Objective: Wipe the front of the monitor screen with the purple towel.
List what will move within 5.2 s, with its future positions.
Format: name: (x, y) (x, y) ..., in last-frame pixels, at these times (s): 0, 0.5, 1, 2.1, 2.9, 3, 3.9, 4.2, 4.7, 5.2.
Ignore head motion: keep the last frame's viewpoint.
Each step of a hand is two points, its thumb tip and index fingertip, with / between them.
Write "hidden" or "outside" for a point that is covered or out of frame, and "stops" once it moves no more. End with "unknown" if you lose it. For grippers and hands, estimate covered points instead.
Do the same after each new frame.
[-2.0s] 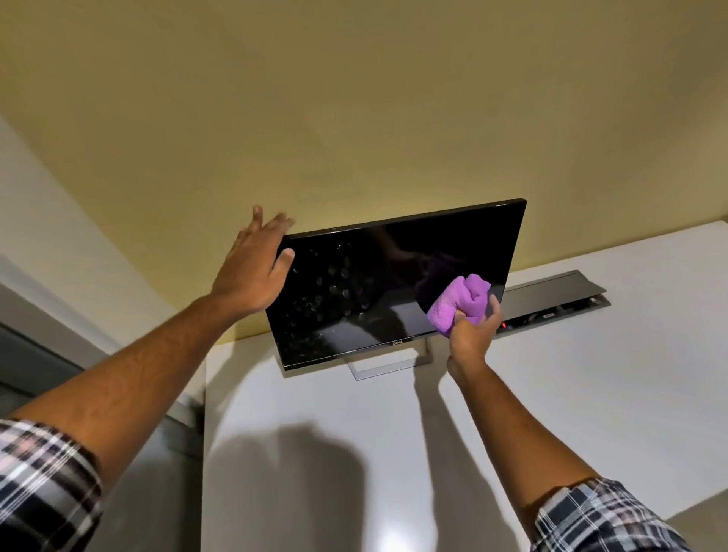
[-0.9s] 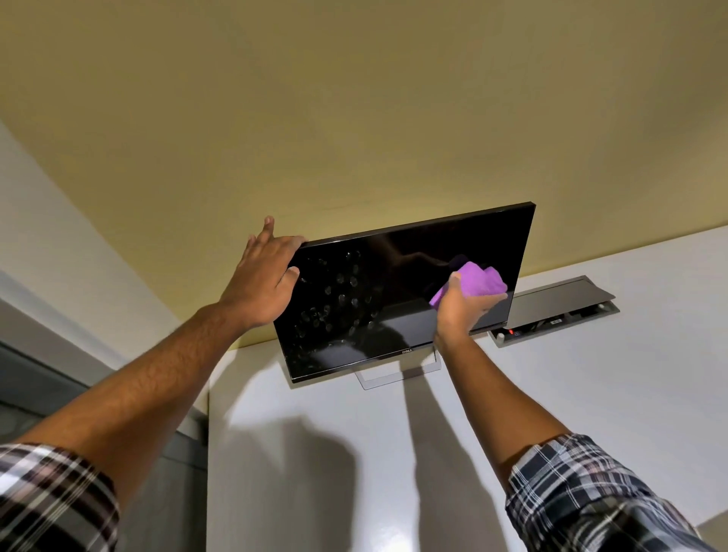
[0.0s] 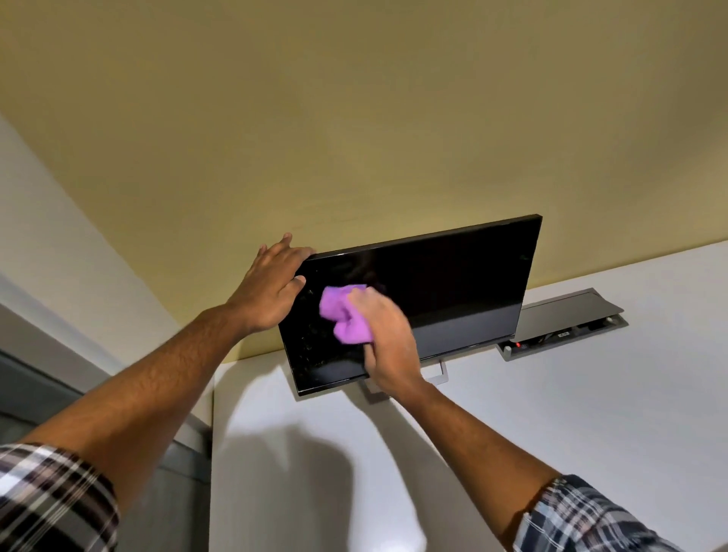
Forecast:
purple towel: (347, 312) (391, 260) (432, 268) (385, 254) (357, 288) (340, 316) (515, 248) (496, 251) (389, 329) (479, 269)
left hand: (297, 273)/(309, 249) (295, 271)/(308, 245) (296, 272)/(308, 248) (299, 271)/(306, 251) (295, 269)/(303, 245) (292, 268)/(300, 244) (377, 247)/(379, 226) (370, 252)/(377, 238) stops
right hand: (372, 326)/(357, 292) (384, 286)/(411, 240) (430, 295)/(449, 258) (388, 291)/(396, 240) (365, 320)/(355, 274) (348, 337)/(329, 302) (515, 284)/(527, 238) (488, 285)/(513, 238) (389, 356)/(377, 322) (488, 299)/(496, 254)

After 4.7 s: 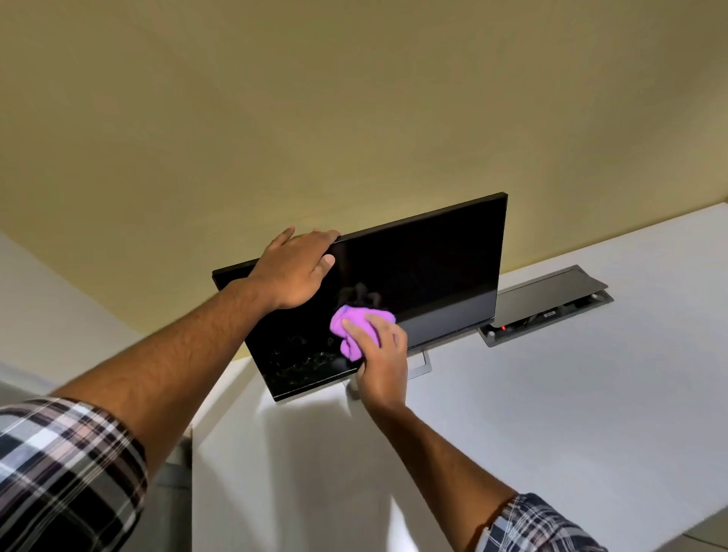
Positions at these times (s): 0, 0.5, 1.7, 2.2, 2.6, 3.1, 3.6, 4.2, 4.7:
purple towel: (358, 329) (447, 259) (376, 333) (428, 329) (301, 385) (416, 340) (326, 382) (362, 360) (378, 331)
left hand: (326, 254)/(333, 233) (326, 256)/(336, 235) (330, 259)/(336, 236) (332, 258)/(337, 235) (334, 262)/(336, 241) (336, 265)/(336, 238) (336, 266)/(335, 238) (333, 267)/(337, 239) (279, 258)/(270, 222)
right hand: (360, 356)/(345, 322) (459, 290)/(464, 243) (365, 348)/(369, 322) (431, 359)/(445, 323) (305, 402)/(295, 398) (407, 364)/(424, 336) (328, 397)/(327, 403) (363, 383)/(363, 353) (380, 348)/(392, 313)

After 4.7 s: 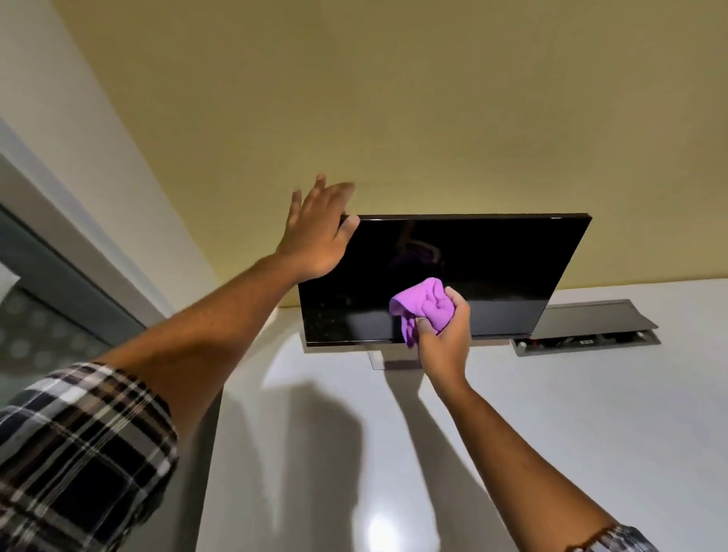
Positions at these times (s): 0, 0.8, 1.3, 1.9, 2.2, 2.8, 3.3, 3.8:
purple towel: (422, 306) (344, 241) (320, 289) (328, 265) (316, 294) (339, 334) (365, 310) (318, 356)
left hand: (351, 216)/(349, 182) (293, 215)/(310, 216) (290, 216)/(309, 220) (299, 215)/(308, 220) (297, 217)/(303, 222) stops
right hand: (421, 322)/(439, 293) (338, 273)/(359, 228) (331, 313)/(305, 279) (342, 292)/(322, 256) (324, 315)/(302, 289) (350, 352)/(331, 337) (378, 334)/(354, 304) (325, 379)/(306, 357)

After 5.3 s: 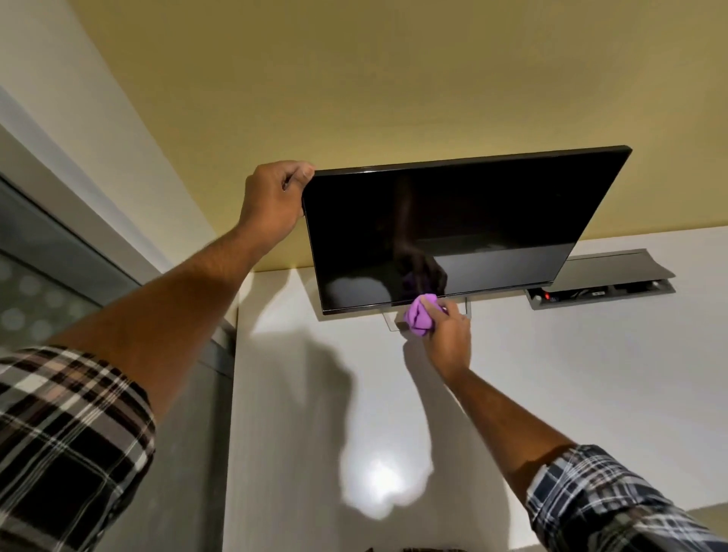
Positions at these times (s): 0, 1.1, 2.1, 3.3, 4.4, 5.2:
purple towel: (423, 314) (428, 286) (492, 188) (407, 318) (451, 319) (439, 319)
left hand: (307, 166)/(317, 171) (305, 169)/(310, 162) (306, 169)/(321, 163) (312, 176)/(307, 161) (434, 306)/(430, 283) (433, 335)/(428, 294)
right hand: (427, 329)/(422, 303) (432, 305)/(432, 284) (496, 198)/(524, 177) (416, 311)/(413, 300) (453, 282)/(435, 289) (443, 327)/(438, 300)

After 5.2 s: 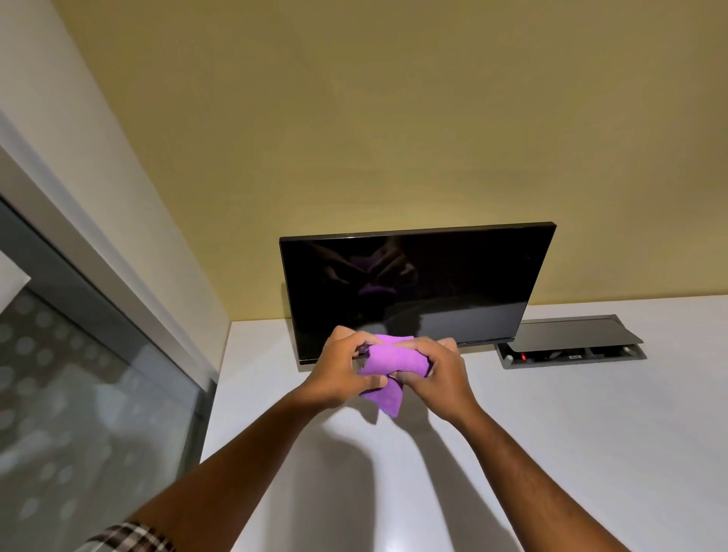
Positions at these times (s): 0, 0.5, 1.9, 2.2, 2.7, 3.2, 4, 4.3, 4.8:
purple towel: (391, 366) (402, 351) (393, 326) (388, 359) (395, 368) (475, 271) (409, 335) (415, 349) (329, 375)
left hand: (385, 382)/(383, 344) (390, 348)/(388, 350) (400, 229)/(409, 222) (400, 230)/(412, 221) (399, 230)/(410, 222) (399, 231)/(411, 222) stops
right hand: (393, 374)/(391, 349) (422, 344)/(410, 332) (385, 342)/(382, 320) (393, 358)/(379, 348) (399, 374)/(394, 362) (466, 298)/(474, 261) (398, 351)/(399, 338) (410, 357)/(405, 353) (322, 389)/(323, 373)

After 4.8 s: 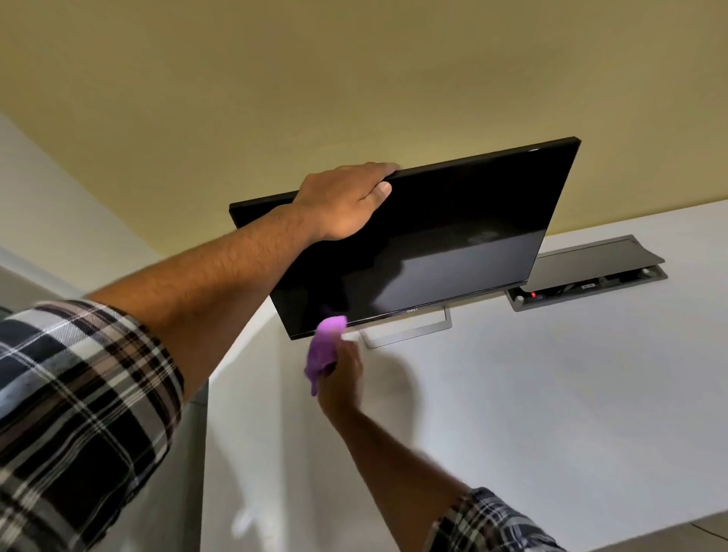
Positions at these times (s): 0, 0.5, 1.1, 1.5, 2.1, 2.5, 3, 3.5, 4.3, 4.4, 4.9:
purple towel: (324, 351) (543, 206) (500, 285) (500, 224) (465, 346) (456, 192) (404, 310) (384, 266) (327, 259) (317, 313) (329, 252)
left hand: (382, 179)/(395, 164) (386, 180)/(391, 169) (384, 181)/(388, 169) (384, 180)/(389, 167) (383, 173)/(391, 165) (379, 170)/(387, 166) (381, 178)/(392, 161) (330, 173)/(347, 175) (320, 150)/(348, 182) (319, 144)/(350, 185) (238, 154)/(293, 179)
right hand: (319, 368)/(317, 349) (560, 236)/(555, 198) (513, 299)/(500, 290) (516, 235)/(500, 216) (475, 344)/(451, 337) (461, 211)/(445, 180) (418, 310)/(402, 296) (388, 283)/(373, 257) (338, 288)/(314, 249) (325, 332)/(306, 309) (350, 263)/(325, 233)

